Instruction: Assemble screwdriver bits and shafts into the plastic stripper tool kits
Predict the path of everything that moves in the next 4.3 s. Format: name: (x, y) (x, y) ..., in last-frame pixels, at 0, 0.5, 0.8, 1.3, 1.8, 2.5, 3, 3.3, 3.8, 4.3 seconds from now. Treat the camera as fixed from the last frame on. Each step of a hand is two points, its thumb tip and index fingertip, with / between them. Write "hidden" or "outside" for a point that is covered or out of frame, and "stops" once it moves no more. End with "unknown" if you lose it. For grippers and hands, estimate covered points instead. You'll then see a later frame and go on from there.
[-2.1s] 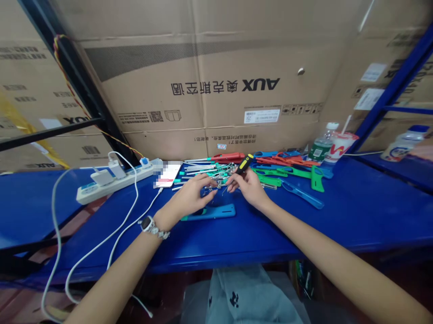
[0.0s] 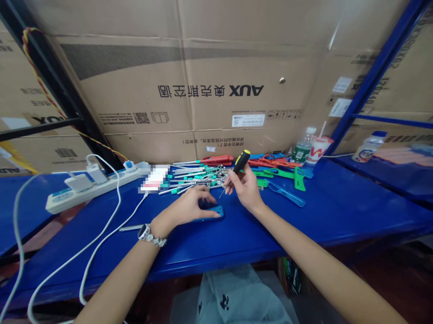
black and yellow screwdriver: (234, 173) (228, 176) (226, 178) (223, 179) (216, 176) (218, 178) (215, 178) (219, 178) (214, 178) (216, 174)
left hand: (220, 215)/(217, 205) (219, 209)/(213, 205) (220, 209)/(213, 207) (219, 210)/(214, 207) (219, 209)/(214, 207) (219, 209)/(213, 206) (219, 210)/(213, 207) (219, 210)/(212, 207) (219, 210)/(212, 207) (226, 170)/(215, 163)
right hand: (228, 170)/(231, 170) (220, 177)/(225, 177) (217, 180)/(222, 178) (213, 183)/(216, 176) (213, 179)/(211, 183) (211, 181)/(216, 182) (211, 183)/(213, 186) (206, 184)/(216, 179) (204, 184)/(221, 181) (204, 184)/(221, 181)

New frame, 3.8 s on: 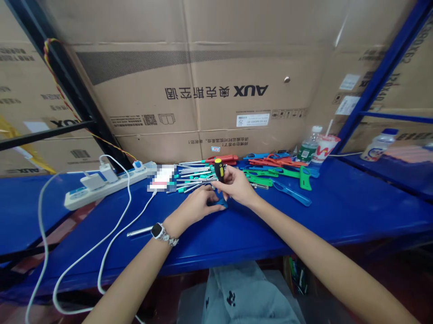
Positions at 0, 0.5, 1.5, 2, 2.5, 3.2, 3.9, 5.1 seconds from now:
blue plastic tool with metal shaft: (196, 213) (201, 207) stops
left hand: (225, 207)/(218, 205) (232, 169)/(221, 162) (231, 160)/(237, 159) (229, 159)/(235, 163) (233, 162)/(238, 164) (231, 164)/(237, 164) (218, 186)/(220, 182) (219, 207)/(214, 200)
right hand: (211, 183)/(227, 180) (211, 182)/(227, 179) (218, 183)/(219, 184) (220, 180)/(219, 181) (219, 181)/(219, 177) (218, 183)/(221, 183) (220, 183)/(221, 185) (215, 185)/(226, 182)

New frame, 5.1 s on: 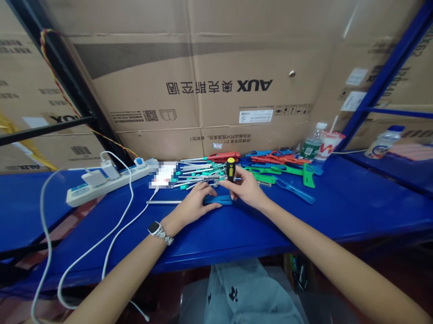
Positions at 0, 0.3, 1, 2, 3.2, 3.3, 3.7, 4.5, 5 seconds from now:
black and yellow screwdriver: (231, 176) (244, 168) hidden (247, 201) stops
blue plastic tool with metal shaft: (204, 201) (204, 201) (204, 198) (213, 151) stops
left hand: (221, 204)/(216, 197) (218, 208)/(217, 192) (201, 201)/(208, 194) (209, 152)/(213, 149) (204, 157)/(209, 155) (204, 161)/(208, 160) (224, 179)/(227, 178) (247, 172)/(249, 171) (245, 175)/(248, 173)
right hand: (218, 181)/(228, 179) (232, 168)/(238, 173) (226, 205)/(221, 187) (230, 152)/(225, 149) (229, 157)/(225, 151) (229, 161)/(226, 156) (249, 176)/(242, 175) (262, 178)/(259, 174) (264, 171)/(263, 171)

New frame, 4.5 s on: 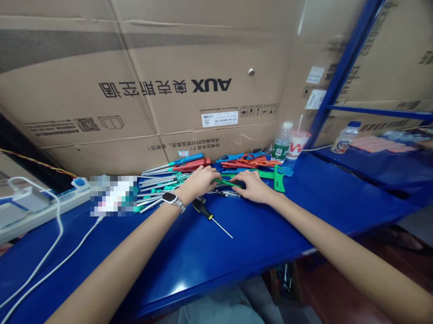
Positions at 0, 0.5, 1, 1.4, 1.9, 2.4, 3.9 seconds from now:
green plastic handle shell: hidden hidden (204, 184) (163, 236) (174, 231) (176, 229) (177, 218)
left hand: (216, 183)/(219, 182) (213, 187)/(216, 185) (203, 190)/(197, 164) (154, 246)/(155, 236) (154, 225)/(160, 223) (170, 219)/(170, 218) (164, 197)/(161, 198)
right hand: (232, 188)/(229, 184) (236, 179)/(234, 179) (209, 189)/(208, 189) (173, 239)/(173, 232) (186, 231)/(183, 229) (185, 231)/(178, 230) (195, 194)/(195, 193)

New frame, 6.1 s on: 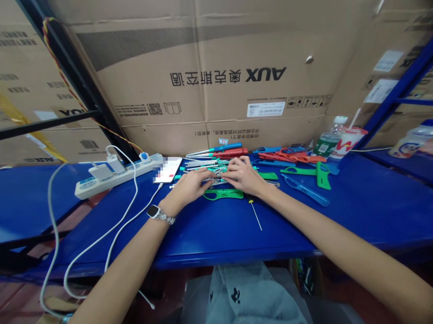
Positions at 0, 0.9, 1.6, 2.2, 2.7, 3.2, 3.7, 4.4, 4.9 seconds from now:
metal shaft with green connector: hidden hidden hidden (207, 172) (209, 174) (211, 174) (213, 179) stops
right hand: (223, 177)/(219, 180) (227, 175)/(222, 169) (232, 178)/(227, 176) (230, 169)/(222, 163) (233, 169)/(223, 170) (221, 177)/(219, 172) (225, 184)/(228, 191) (228, 173)/(235, 178) (231, 169)/(233, 176)

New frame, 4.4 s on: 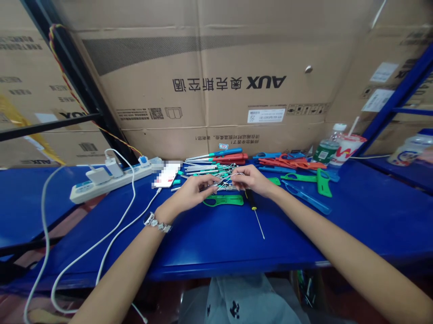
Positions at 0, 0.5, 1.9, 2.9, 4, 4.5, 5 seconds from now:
left hand: (218, 188)/(222, 185) (217, 185)/(218, 184) (213, 184)/(217, 181) (216, 183)/(220, 181) (221, 186)/(226, 185) (221, 181)/(227, 178) (219, 185)/(225, 182)
right hand: (229, 179)/(235, 184) (231, 175)/(234, 182) (225, 176)/(227, 184) (224, 179)/(225, 184) (220, 182)/(225, 188) (220, 176)/(229, 185) (226, 170)/(224, 179)

